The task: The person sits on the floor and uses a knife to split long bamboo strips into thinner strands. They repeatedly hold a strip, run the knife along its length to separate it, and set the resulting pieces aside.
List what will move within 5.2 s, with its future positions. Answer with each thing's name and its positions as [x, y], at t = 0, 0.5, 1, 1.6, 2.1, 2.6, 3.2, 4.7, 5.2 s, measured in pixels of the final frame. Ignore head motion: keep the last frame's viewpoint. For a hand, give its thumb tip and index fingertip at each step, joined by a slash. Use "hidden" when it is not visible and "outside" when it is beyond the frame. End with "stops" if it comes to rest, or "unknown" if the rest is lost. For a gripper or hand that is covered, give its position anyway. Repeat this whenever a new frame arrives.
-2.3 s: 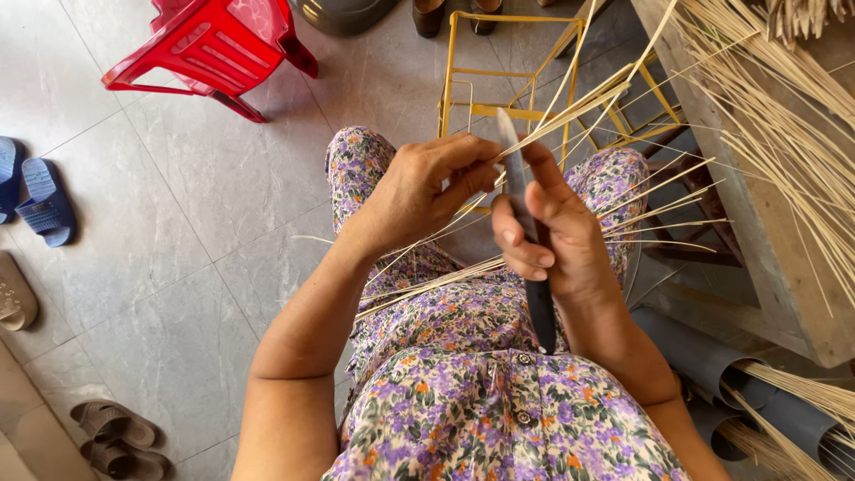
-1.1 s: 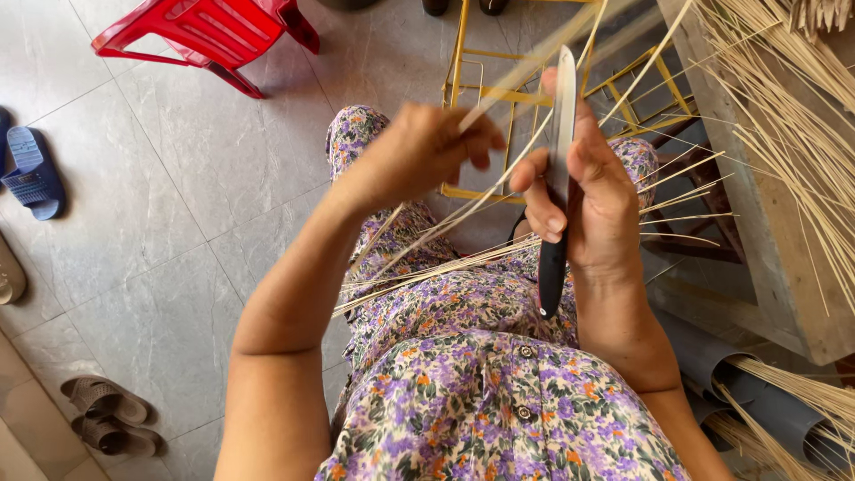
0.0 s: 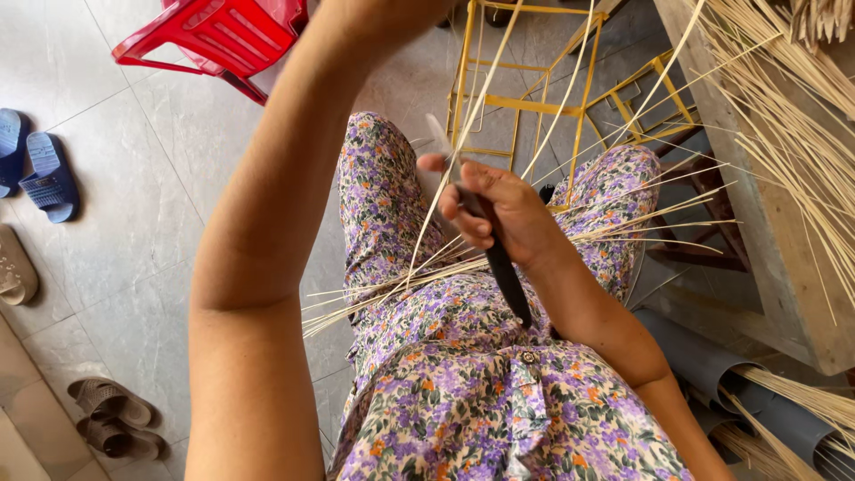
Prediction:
black-handled knife: [482, 224] [496, 220] [488, 230] [605, 194] [641, 136] [726, 142] [736, 173] [616, 218] [558, 201]
long thin bamboo strip: [484, 91] [502, 78] [461, 44] [436, 73] [556, 161] [544, 162] [548, 172] [577, 123] [580, 96]
thin split bamboo strand: hidden hidden hidden hidden hidden [641, 136] [686, 137] [740, 173] [758, 107]
right hand: [469, 165]/[430, 167] [489, 144]/[455, 151] [476, 168]/[449, 162] [596, 155]/[586, 130] [595, 117]/[581, 103] [701, 108]/[678, 153] [707, 150]/[688, 186] [579, 204]/[575, 219] [533, 195]/[535, 208]

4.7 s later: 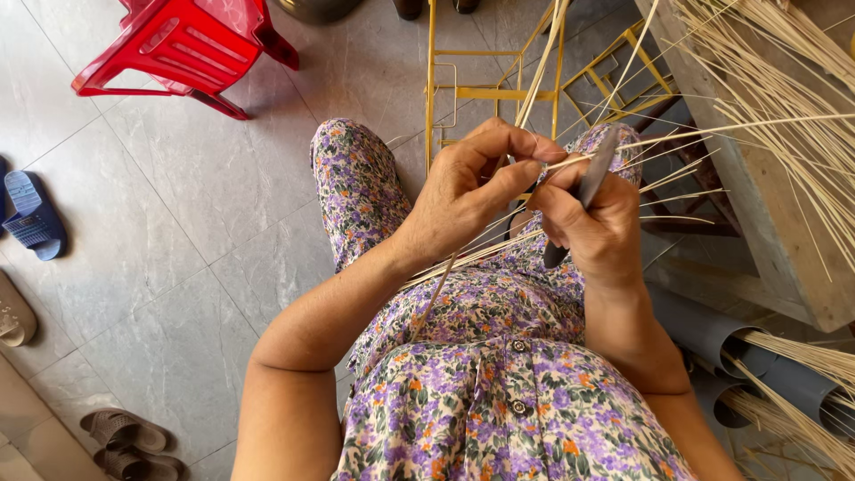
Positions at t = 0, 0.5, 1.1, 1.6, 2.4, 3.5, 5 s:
black-handled knife: [583, 196] [525, 187] [803, 214] [629, 207] [696, 228] [783, 302] [630, 207]
long thin bamboo strip: [528, 107] [527, 79] [474, 69] [545, 133] [514, 126] [482, 140] [435, 158]
thin split bamboo strand: [695, 134] [704, 64] [670, 58] [709, 191] [688, 172] [580, 196] hidden
left hand: [533, 169]/[546, 159] [552, 131]/[548, 133] [501, 121]/[498, 120] [549, 190]/[544, 193] [509, 195]/[507, 197] [455, 223]/[449, 218] [379, 200]/[388, 187]
right hand: [544, 187]/[542, 203] [500, 185]/[504, 197] [767, 218]/[771, 212] [571, 193]/[571, 178] [660, 202]/[655, 186] [803, 248]/[798, 255] [610, 176]/[593, 171]

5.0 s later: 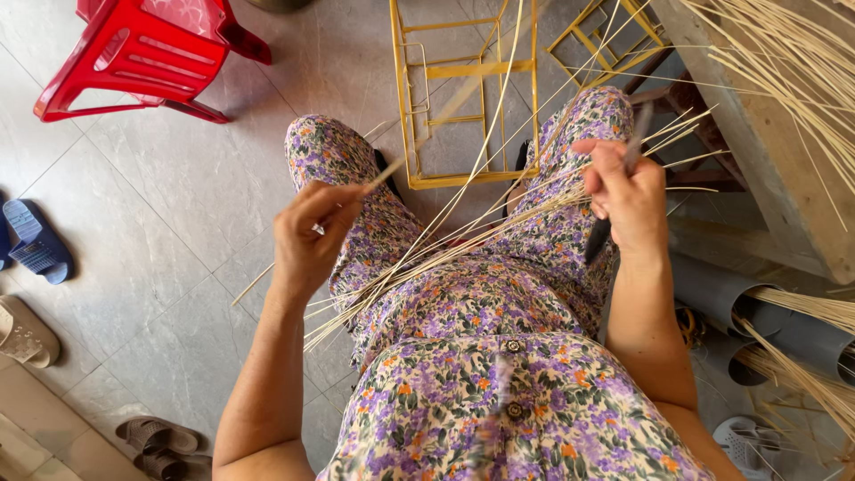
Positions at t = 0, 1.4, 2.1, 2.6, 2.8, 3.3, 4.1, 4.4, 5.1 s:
black-handled knife: [620, 183] [551, 192] [528, 231] [527, 233] [526, 234] [527, 234] [524, 231] [527, 231] [513, 223]
long thin bamboo strip: [407, 154] [410, 221] [389, 238] [386, 239] [386, 239] [386, 239] [369, 219] [368, 217] [358, 237]
left hand: [354, 203]/[362, 189] [477, 169]/[499, 136] [485, 177]/[501, 138] [483, 179]/[498, 139] [483, 179]/[499, 138] [485, 178]/[501, 140] [476, 165]/[501, 124] [479, 167]/[502, 127] [483, 155]/[481, 134]
right hand: [596, 153]/[579, 148] [587, 182]/[522, 115] [552, 212]/[532, 127] [552, 216]/[535, 130] [551, 217]/[533, 131] [550, 219]/[531, 133] [544, 215]/[529, 127] [550, 212]/[530, 136] [536, 191]/[516, 124]

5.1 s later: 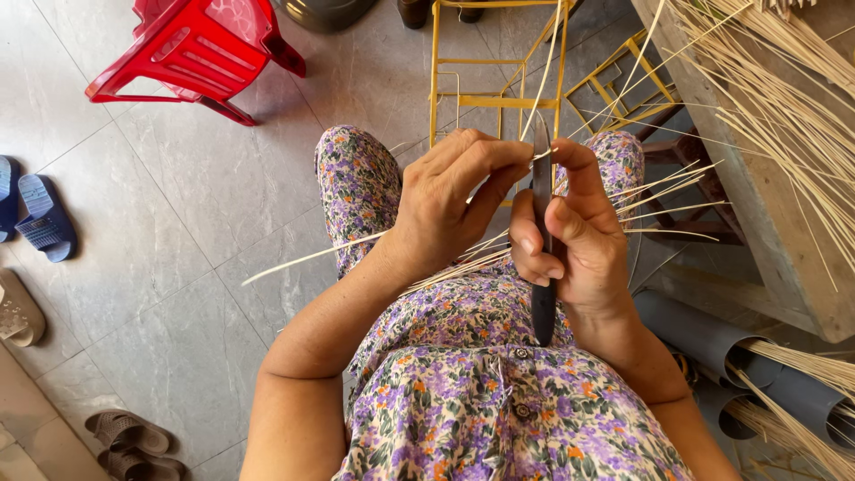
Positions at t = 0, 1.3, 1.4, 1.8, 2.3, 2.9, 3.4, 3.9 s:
black-handled knife: [542, 231] [461, 249] [486, 234] [513, 213] [485, 226] [493, 222] [487, 245] [555, 235]
long thin bamboo strip: [398, 228] [501, 85] [486, 99] [521, 88] [504, 77] [502, 61] [454, 66] hidden
right hand: [568, 204]/[554, 143] [434, 192]/[417, 176] [454, 177]/[441, 162] [500, 141]/[479, 115] [461, 171]/[445, 157] [468, 156]/[451, 139] [449, 192]/[437, 182] [554, 170]/[530, 160]

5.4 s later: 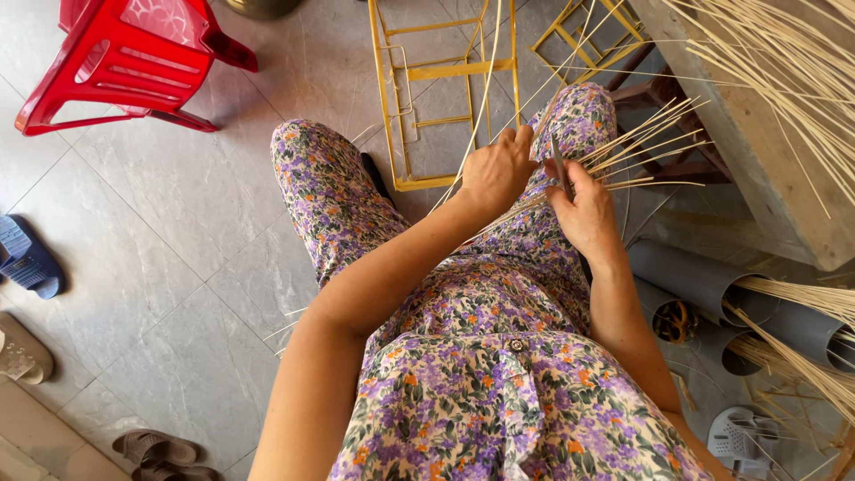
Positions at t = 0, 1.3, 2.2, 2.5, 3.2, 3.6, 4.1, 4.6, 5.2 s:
black-handled knife: [565, 184] [575, 156] [505, 155] [472, 183] [481, 222] stops
long thin bamboo strip: hidden [527, 133] [460, 142] [411, 174] [329, 246] [326, 249] [313, 254] [324, 259] [326, 259]
left hand: [530, 165]/[518, 147] [398, 218]/[404, 208] [321, 181]/[325, 153] [448, 147]/[456, 113] [435, 156]/[439, 122] [439, 161]/[442, 129] [439, 159]/[442, 127] [436, 159]/[432, 123] [433, 148]/[433, 122]
right hand: [549, 187]/[550, 164] [579, 113]/[552, 109] [466, 137]/[458, 137] [431, 173]/[427, 165] [491, 183]/[468, 106] [496, 186]/[471, 113] [496, 193]/[467, 111] [491, 187]/[468, 113] [501, 182]/[474, 104]

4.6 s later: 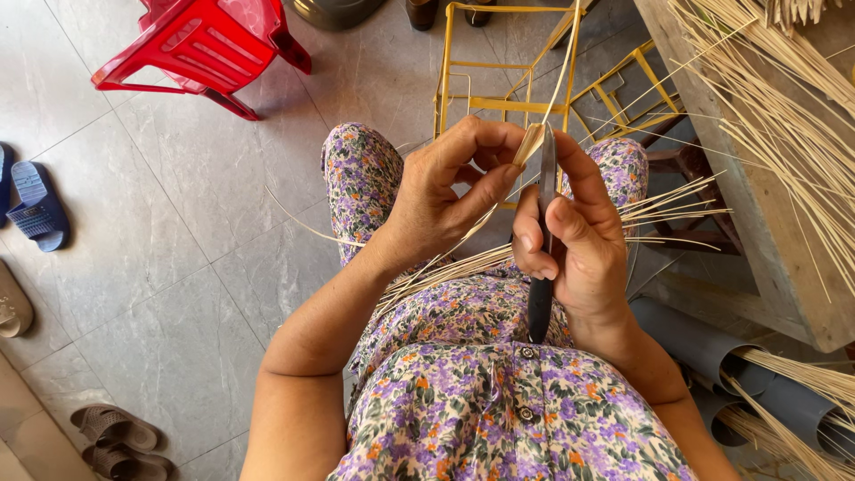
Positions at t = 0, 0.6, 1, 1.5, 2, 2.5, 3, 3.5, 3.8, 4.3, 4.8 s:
black-handled knife: [545, 235] [549, 233] [545, 233] [546, 234] [548, 234] [547, 230] [554, 214] [706, 150] [558, 212] [500, 179] [570, 161]
long thin bamboo strip: [394, 240] [394, 242] [395, 241] [390, 239] [376, 235] [373, 234] [391, 240] [322, 205] [207, 96] [357, 207] [406, 208]
left hand: [516, 170]/[522, 138] [514, 161]/[518, 138] [521, 162]/[524, 138] [516, 168]/[528, 136] [512, 168]/[527, 141] [512, 168]/[521, 148] [513, 170]/[522, 136] [388, 161]/[416, 144] [157, 106]/[158, 84] outside/[43, 379] [194, 204]/[124, 206]
right hand: [566, 203]/[551, 137] [578, 199]/[559, 129] [567, 204]/[549, 125] [571, 204]/[559, 132] [576, 199]/[559, 142] [569, 190]/[548, 152] [583, 162]/[554, 135] [779, 90]/[728, 51] [561, 174]/[517, 166] [497, 127]/[454, 113] [553, 122]/[536, 126]

